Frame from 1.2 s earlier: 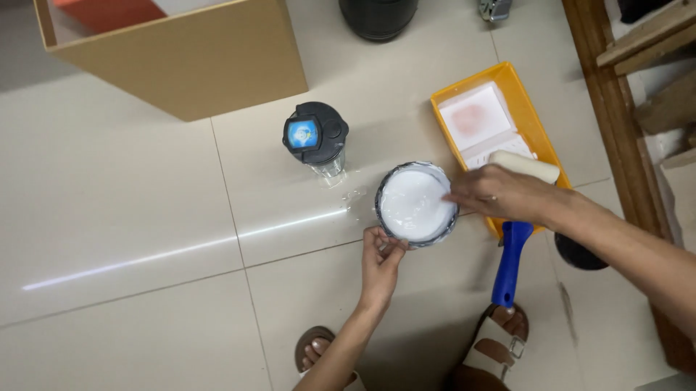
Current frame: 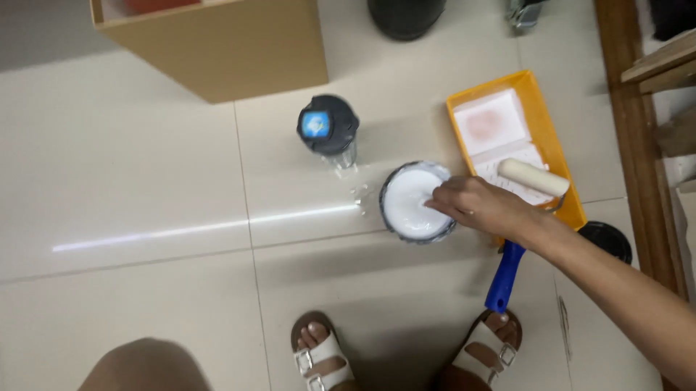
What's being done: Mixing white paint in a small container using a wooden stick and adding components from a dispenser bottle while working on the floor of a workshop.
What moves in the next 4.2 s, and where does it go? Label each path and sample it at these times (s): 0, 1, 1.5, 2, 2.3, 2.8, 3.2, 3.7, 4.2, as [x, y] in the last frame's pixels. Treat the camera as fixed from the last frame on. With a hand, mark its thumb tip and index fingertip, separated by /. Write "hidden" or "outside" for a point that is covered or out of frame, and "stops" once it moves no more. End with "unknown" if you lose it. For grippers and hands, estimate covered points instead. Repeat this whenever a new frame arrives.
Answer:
wooden stirring stick: [427, 203] [443, 193] [440, 205] [436, 194] [422, 199] [426, 203] [421, 214] [426, 206] [424, 237]
right hand: [432, 204]/[445, 210] [441, 199]/[452, 206] [441, 214]/[448, 218] [435, 205]/[460, 208] [427, 210]/[436, 212] [422, 214]/[443, 221] [421, 219]/[436, 220] [422, 221]/[443, 225] [420, 237]/[444, 235]

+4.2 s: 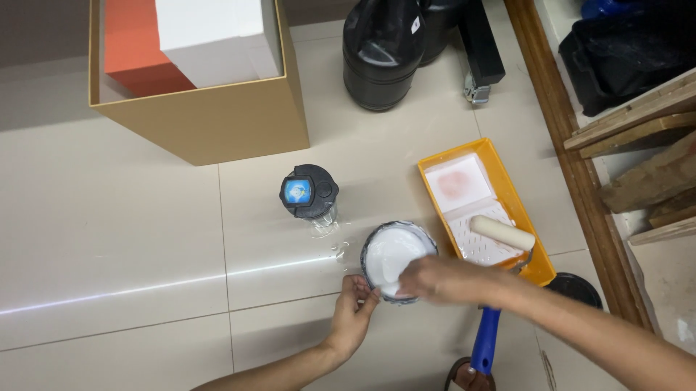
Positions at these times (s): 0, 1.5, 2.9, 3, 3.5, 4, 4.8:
wooden stirring stick: [398, 290] [396, 290] [396, 247] [388, 294] [404, 236] [394, 290] [384, 254]
left hand: [377, 288]/[366, 282] [373, 284]/[358, 267] [355, 250]/[368, 230] [356, 250]/[368, 230] [357, 252]/[369, 232] [356, 254]/[371, 231] [359, 248]/[372, 229]
right hand: [394, 291]/[417, 288] [396, 288]/[414, 285] [399, 261]/[406, 264] [390, 289]/[395, 289] [406, 256]/[414, 260] [393, 288]/[412, 289] [391, 263]/[401, 268]

